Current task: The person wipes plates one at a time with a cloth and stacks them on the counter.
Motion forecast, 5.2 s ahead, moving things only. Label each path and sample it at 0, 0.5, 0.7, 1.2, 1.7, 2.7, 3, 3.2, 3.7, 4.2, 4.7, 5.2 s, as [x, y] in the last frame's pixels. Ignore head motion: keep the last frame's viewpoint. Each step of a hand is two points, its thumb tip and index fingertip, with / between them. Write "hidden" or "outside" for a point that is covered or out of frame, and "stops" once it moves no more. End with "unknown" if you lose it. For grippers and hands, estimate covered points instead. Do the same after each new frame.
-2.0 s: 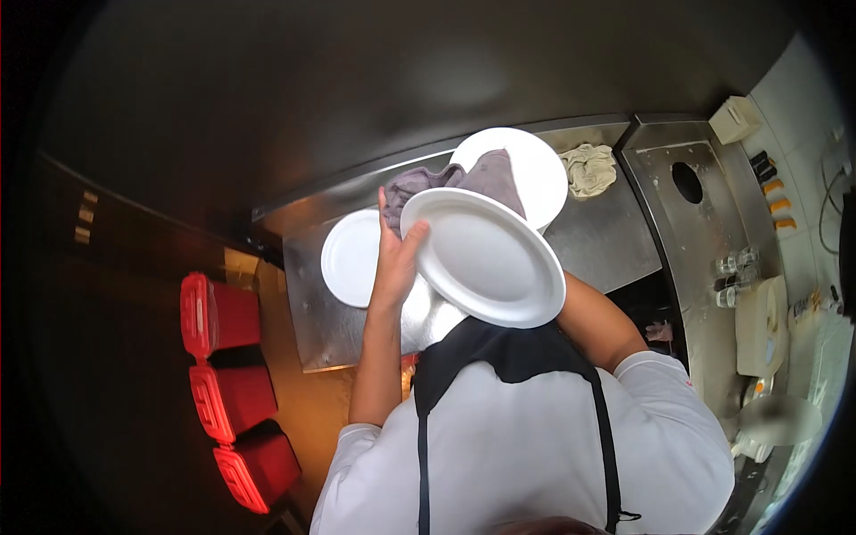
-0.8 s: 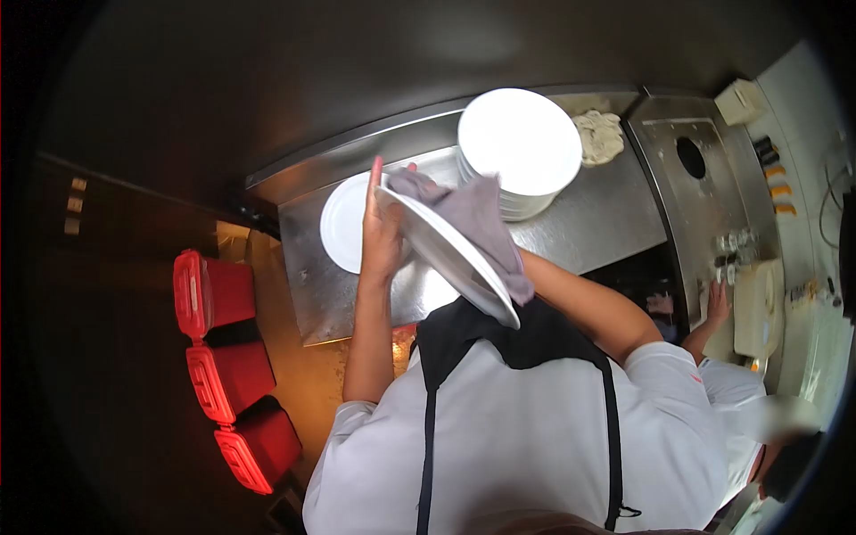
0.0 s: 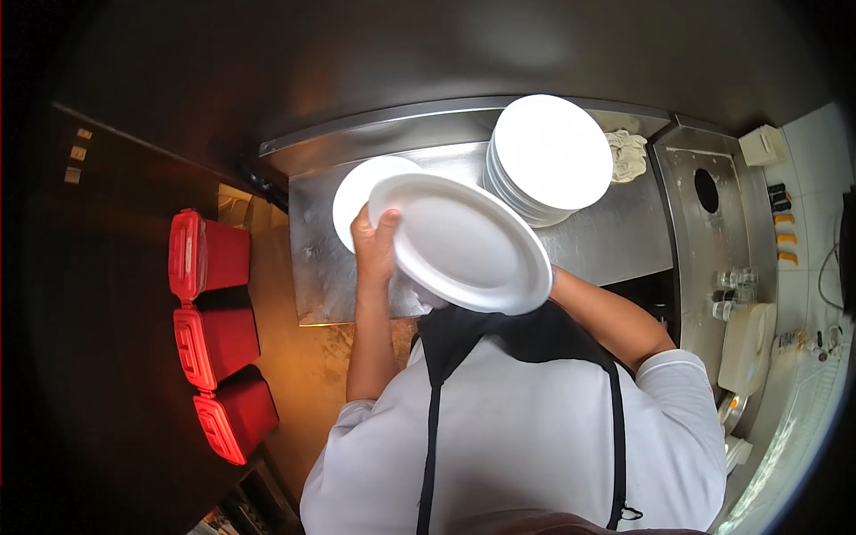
purple-grey cloth: [428, 297] [622, 169] [607, 190] [527, 149] [557, 175] [511, 134] [553, 158] [482, 149] [524, 159] [513, 142] [475, 139] [586, 278]
white plate: [460, 243] [370, 209] [370, 216] [382, 210] stops
white plate: [552, 151] [552, 151] [552, 151] [552, 151] [552, 151] [552, 151] [552, 151] [552, 151] [538, 147] [588, 194] [554, 234] [497, 195]
left hand: [395, 207]/[390, 184] [326, 215]/[325, 213] [326, 223]/[322, 223] [339, 221]/[334, 223] [295, 249]/[294, 241] [425, 185]/[430, 171] [464, 173]/[467, 160] [508, 141]/[505, 126] [518, 110]/[491, 96] [533, 146]/[527, 128] [514, 185]/[457, 149] [431, 179]/[428, 169]
right hand: [487, 268]/[473, 239] [626, 165]/[622, 136] [598, 164]/[617, 133] [534, 120]/[540, 97] [567, 138]/[569, 120] [518, 148]/[529, 120] [581, 163]/[582, 138] [534, 152]/[534, 127] [607, 185]/[622, 160] [673, 155]/[653, 127] [551, 207]/[531, 201] [562, 241]/[546, 231]

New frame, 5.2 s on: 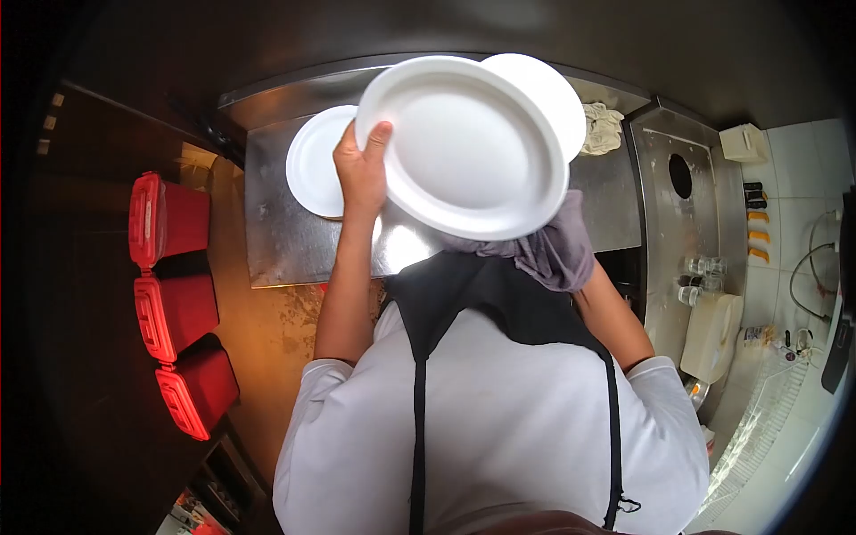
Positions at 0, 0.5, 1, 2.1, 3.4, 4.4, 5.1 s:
purple-grey cloth: [551, 247] [483, 106] hidden [449, 205] [490, 113] [493, 107] [482, 135]
white plate: [461, 147] [476, 199] [457, 205] [413, 206] [331, 166] [342, 158] [342, 158]
left hand: [390, 123]/[389, 115] [440, 142]/[432, 122] [403, 169]/[393, 152] [346, 165]/[345, 151] [289, 173]/[287, 182] [285, 160]/[274, 150] [358, 134]/[358, 112]
right hand: [530, 197]/[513, 186] [498, 144]/[483, 130] [452, 195]/[436, 183] [469, 177]/[461, 156] [495, 317]/[478, 314] [502, 119]/[514, 88] [495, 144]/[487, 112]

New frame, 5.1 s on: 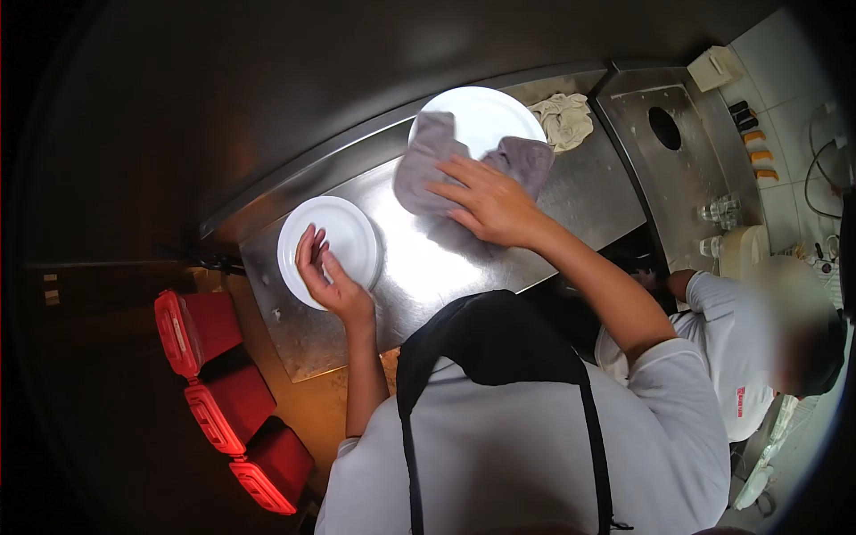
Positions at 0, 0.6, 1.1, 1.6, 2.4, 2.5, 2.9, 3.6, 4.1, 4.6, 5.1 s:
purple-grey cloth: [455, 171] [477, 175] [494, 150] [413, 137] [391, 170] [401, 167] [411, 183] [431, 213] [408, 252] [434, 260] [481, 293]
white plate: [479, 140] [479, 140] [466, 136] [513, 230] [501, 262] [504, 262] [492, 265] [453, 285] [417, 297] [421, 290] [419, 250]
left hand: [325, 252]/[316, 231] [436, 111]/[424, 102] [437, 121]/[426, 104] [464, 203]/[453, 181] [484, 224]/[455, 202] [492, 220]/[450, 194] [502, 230]/[486, 230] [416, 237]/[410, 224] [385, 261]/[386, 219] [378, 244]/[369, 208] [382, 225]/[382, 211]
right hand: [457, 205]/[437, 178] [455, 223]/[444, 198] [528, 173]/[537, 148] [512, 194]/[487, 183] [467, 249]/[446, 235] [471, 248]/[451, 234] [497, 267]/[480, 250] [498, 265]/[490, 223] [446, 273]/[431, 243] [442, 282]/[425, 260] [484, 301]/[469, 283]

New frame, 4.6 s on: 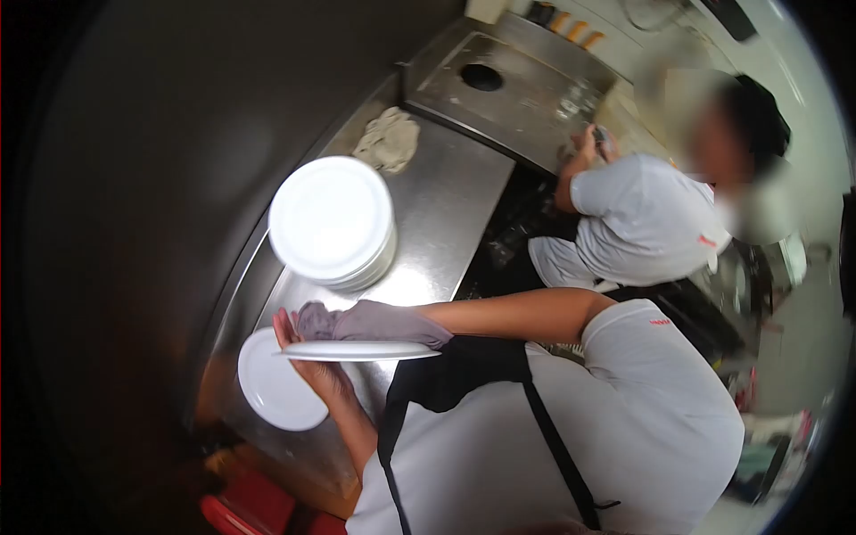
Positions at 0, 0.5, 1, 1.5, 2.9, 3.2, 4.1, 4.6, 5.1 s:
purple-grey cloth: [368, 322] [440, 316] [414, 287] [507, 273] [355, 347] [385, 343] [317, 202] [288, 234] [303, 210]
white plate: [357, 352] [341, 323] [331, 328] [290, 340] [336, 381] [301, 375] [290, 393] [282, 387] [282, 379]
left hand: [292, 340]/[275, 319] [286, 325]/[285, 315] [282, 334]/[281, 325] [265, 350]/[275, 338] [278, 377]/[253, 351] [256, 383]/[249, 369] [270, 419]/[272, 416] [266, 420]/[267, 418] [278, 411]/[275, 416]
right hand: [354, 336]/[333, 329] [396, 326]/[376, 322] [395, 304]/[383, 296] [495, 272]/[490, 272] [317, 389]/[307, 383] [333, 359]/[328, 362] [299, 210]/[291, 199] [287, 248]/[290, 219] [307, 221]/[293, 202]

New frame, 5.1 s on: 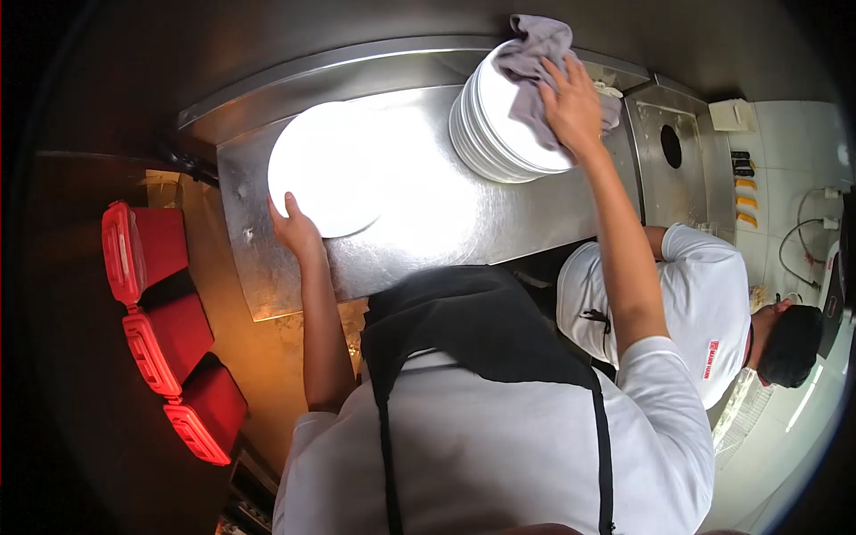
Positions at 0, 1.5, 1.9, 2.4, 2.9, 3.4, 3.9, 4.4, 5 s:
purple-grey cloth: [542, 78] [537, 146] [586, 122] [609, 117] [463, 157] [434, 282] [608, 249] [429, 145] [615, 216]
white plate: [535, 107] [535, 107] [535, 94] [544, 207] [498, 242] [500, 244] [425, 202] [469, 236] [325, 188]
left hand: [287, 194]/[274, 195] [539, 44]/[528, 31] [534, 52]/[520, 39] [534, 137]/[531, 105] [497, 198]/[449, 109] [468, 197]/[466, 168] [385, 149]/[379, 122] [411, 167]/[366, 110] [267, 188]/[269, 180]
right hand: [535, 87]/[541, 62] [522, 134]/[524, 110] [595, 156]/[606, 141] [626, 158]/[607, 145] [509, 263]/[484, 268] [521, 288]/[505, 293] [583, 260]/[571, 257] [478, 221]/[456, 166] [667, 201]/[640, 160]

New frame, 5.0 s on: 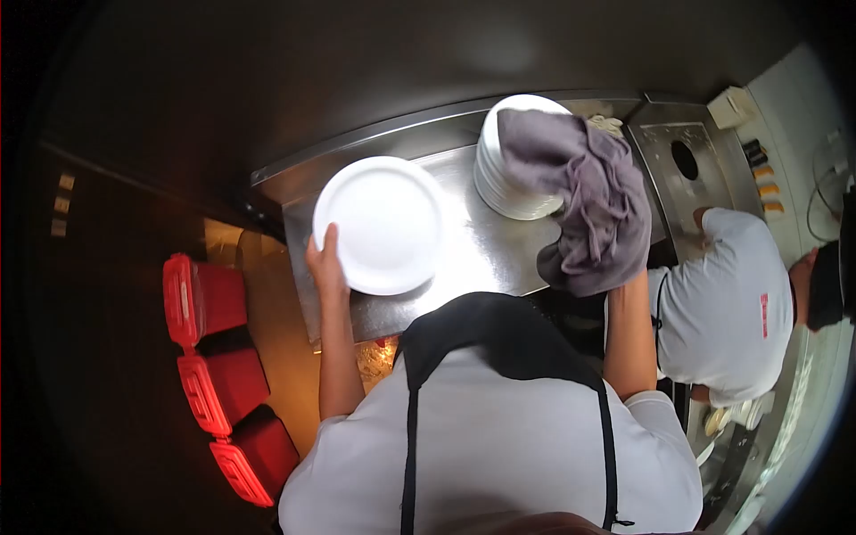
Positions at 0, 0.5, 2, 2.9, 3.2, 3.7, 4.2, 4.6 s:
purple-grey cloth: [588, 201] [588, 135] [545, 117] [601, 157] [579, 110] [428, 187] [547, 167] [536, 292]
white plate: [379, 227] [364, 236] [378, 212] stops
white plate: [528, 140] [528, 140] [528, 140] [523, 150] [527, 211] [520, 232] [483, 227] [447, 247]
left hand: [333, 225]/[334, 221] [320, 249]/[318, 246] [383, 211]/[386, 198] [509, 117]/[503, 109] [508, 163]/[506, 148] [456, 200]/[395, 161] [407, 215]/[407, 200] [385, 218]/[382, 199]
right hand: [622, 175]/[598, 154] [576, 146]/[588, 122] [540, 130]/[541, 108] [604, 168]/[610, 161] [599, 146]/[580, 143] [498, 226]/[479, 230] [556, 236]/[543, 214] [462, 248]/[455, 243]

